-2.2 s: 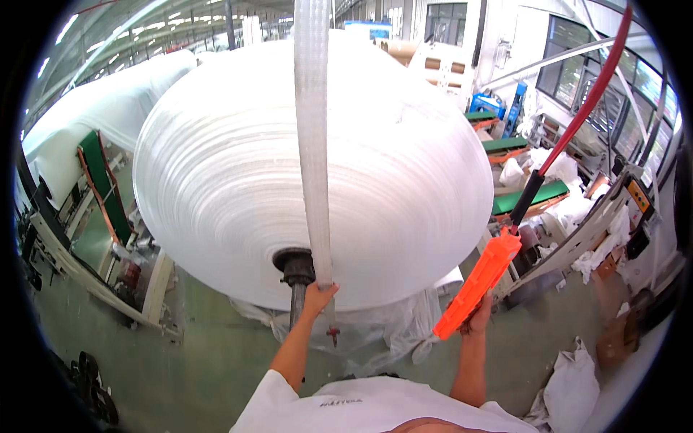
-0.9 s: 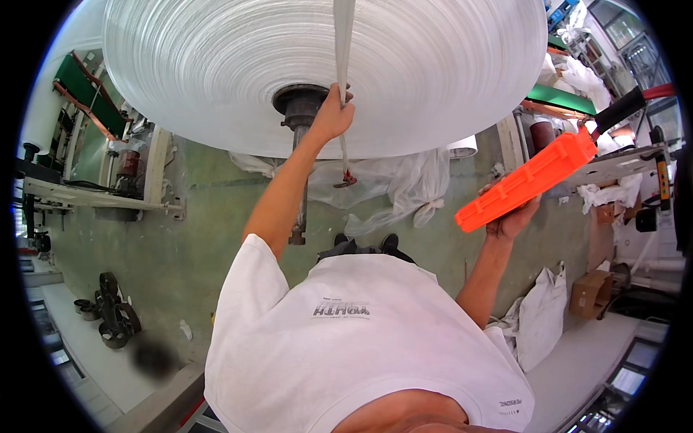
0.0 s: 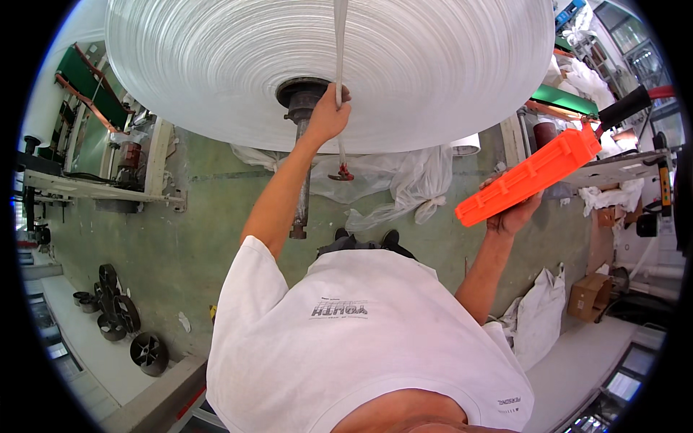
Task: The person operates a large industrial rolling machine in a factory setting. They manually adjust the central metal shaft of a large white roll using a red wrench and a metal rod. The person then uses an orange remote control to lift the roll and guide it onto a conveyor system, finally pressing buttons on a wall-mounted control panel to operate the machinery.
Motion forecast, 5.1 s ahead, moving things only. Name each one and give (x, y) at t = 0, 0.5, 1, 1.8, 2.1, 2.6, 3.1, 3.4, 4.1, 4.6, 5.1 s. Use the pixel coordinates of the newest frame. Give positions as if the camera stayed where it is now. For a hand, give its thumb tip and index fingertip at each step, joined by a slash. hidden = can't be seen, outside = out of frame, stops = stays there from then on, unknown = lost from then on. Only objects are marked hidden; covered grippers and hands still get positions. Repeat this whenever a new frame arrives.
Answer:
orange hoist remote control: (528, 176) (503, 176) (494, 163) (523, 179) (524, 177) (525, 180) (523, 180) (522, 177) (520, 177) (526, 193) (564, 233)
red hook on white lifting strap: (342, 174) (354, 176) (352, 172) (335, 168) (332, 163) (326, 151) (323, 149) (320, 147) (318, 143) (320, 121) (320, 121)
left hand: (346, 104)/(345, 94) (335, 107)/(337, 94) (325, 107)/(327, 93) (331, 111)/(329, 103) (325, 99)/(323, 92) (315, 77)/(313, 69) (309, 61)/(309, 50) (303, 48)/(302, 40) (315, 25)/(310, 15) (274, 82)/(262, 65) (234, 303)/(233, 300)
right hand: (542, 190)/(518, 167) (518, 190)/(490, 170) (515, 180)/(484, 165) (534, 189)/(510, 169) (534, 189)/(509, 169) (537, 192)/(513, 169) (537, 191)/(514, 169) (534, 191)/(510, 169) (531, 192)/(503, 168) (490, 192)/(499, 162) (461, 223)/(479, 228)

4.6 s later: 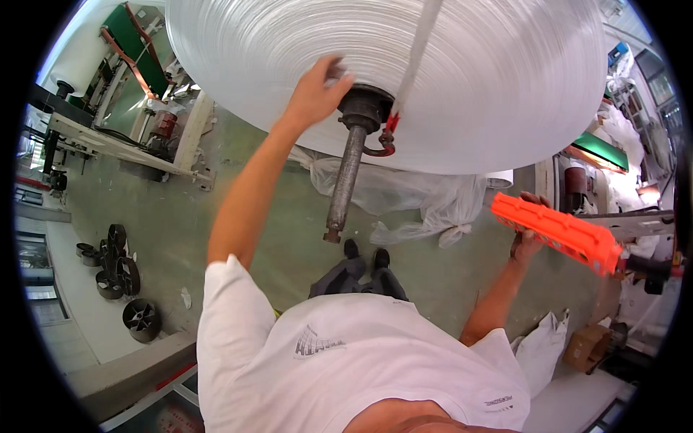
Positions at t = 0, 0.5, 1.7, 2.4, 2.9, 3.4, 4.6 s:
orange hoist remote control: (558, 232) (583, 275) hidden hidden hidden hidden hidden
left hand: (349, 81)/(337, 61) (245, 291)/(245, 288) (179, 179)/(179, 180) (200, 62)/(200, 65) outside/(243, 1) outside outside
right hand: (531, 226)/(541, 199) (491, 252)/(505, 259) (187, 99)/(191, 99) (263, 38)/(265, 41) outside/(290, 1) outside outside

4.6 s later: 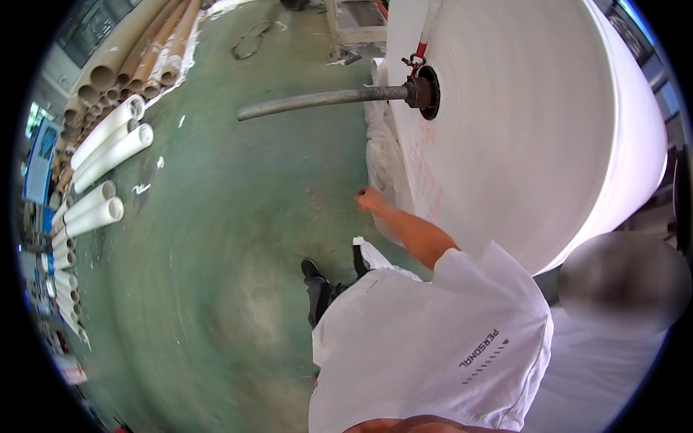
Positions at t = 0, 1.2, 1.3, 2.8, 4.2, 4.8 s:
red hook on white lifting strap: (415, 63) (384, 53) (383, 52) (408, 82) (403, 76) (403, 69)
left hand: (301, 364)/(307, 361) (250, 174)/(252, 179) (252, 164)/(254, 169) (399, 100)/(389, 109) (398, 96)/(402, 91) (405, 88)/(401, 89)
right hand: (356, 198)/(358, 195) (395, 70)/(396, 73) (394, 70)/(394, 73) (424, 110)/(419, 117) (332, 243)/(332, 249) (350, 221)/(351, 226)

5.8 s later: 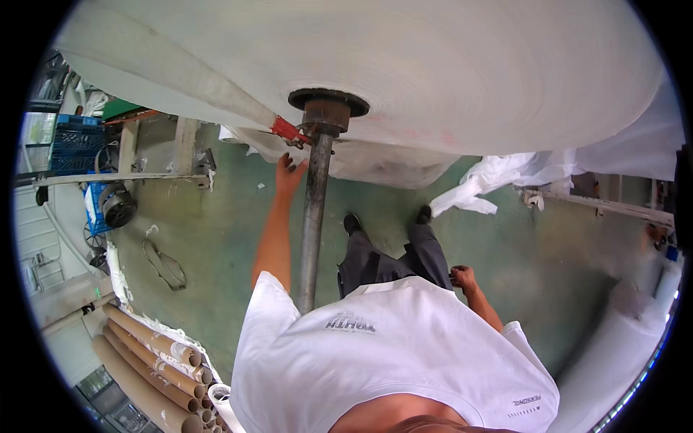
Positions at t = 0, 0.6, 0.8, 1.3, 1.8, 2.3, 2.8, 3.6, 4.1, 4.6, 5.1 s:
left hand: (305, 161)/(289, 153) (329, 203)/(314, 203) (373, 193)/(362, 193) (535, 192)/(528, 187) (396, 187)/(384, 197) (299, 148)/(265, 165) (290, 141)/(287, 146) (295, 141)/(289, 145) (320, 176)/(309, 180) (472, 218)/(471, 221) (510, 192)/(504, 196)
right hand: (452, 267)/(451, 267) (518, 264)/(515, 264) (512, 271)/(509, 269) (538, 252)/(535, 252) (568, 203)/(564, 205) (567, 189)/(565, 191) (564, 187)/(563, 190) (559, 200)/(558, 202) (558, 198)/(553, 193) (555, 191)/(553, 191) (546, 119)/(541, 117)

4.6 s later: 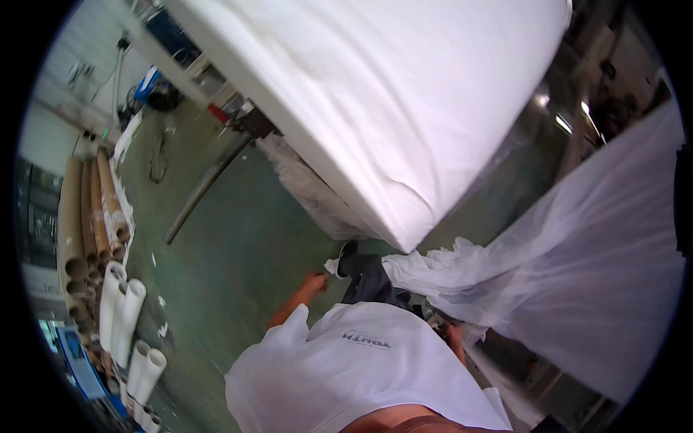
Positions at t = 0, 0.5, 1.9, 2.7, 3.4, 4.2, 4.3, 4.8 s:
left hand: (326, 274)/(326, 276) (375, 279)/(371, 280) (544, 78)/(542, 81) (574, 33)/(572, 34) outside/(527, 0) outside outside outside
right hand: (442, 319)/(442, 319) (477, 242)/(476, 239) (591, 123)/(589, 125) (579, 56)/(579, 57) (565, 38)/(566, 39) outside outside outside

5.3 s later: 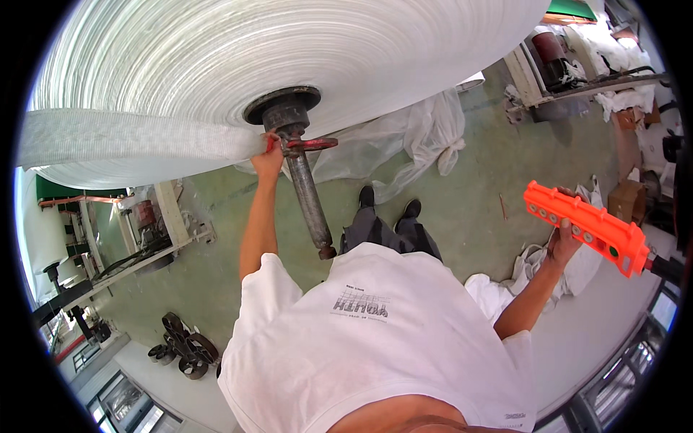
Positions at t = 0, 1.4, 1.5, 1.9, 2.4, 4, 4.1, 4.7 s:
orange hoist remote control: (587, 226) (582, 233) (583, 233) (583, 233) (583, 231) (586, 210) (586, 211) (538, 290)
red hook on white lifting strap: (303, 144) (282, 139) (281, 138) (284, 139) (290, 138) stops
left hand: (277, 140)/(276, 138) (249, 126)/(248, 124) (250, 124)/(248, 123) (251, 125)/(249, 124) (270, 113)/(268, 112) (294, 265)/(298, 267) (298, 266)/(302, 269) (315, 233)/(310, 227)
right hand: (565, 217)/(580, 194) (588, 246)/(592, 213) (588, 245)/(593, 215) (586, 241)/(593, 215) (586, 240)/(593, 214) (584, 224)/(588, 194) (584, 225)/(589, 194) (535, 301)/(540, 270)

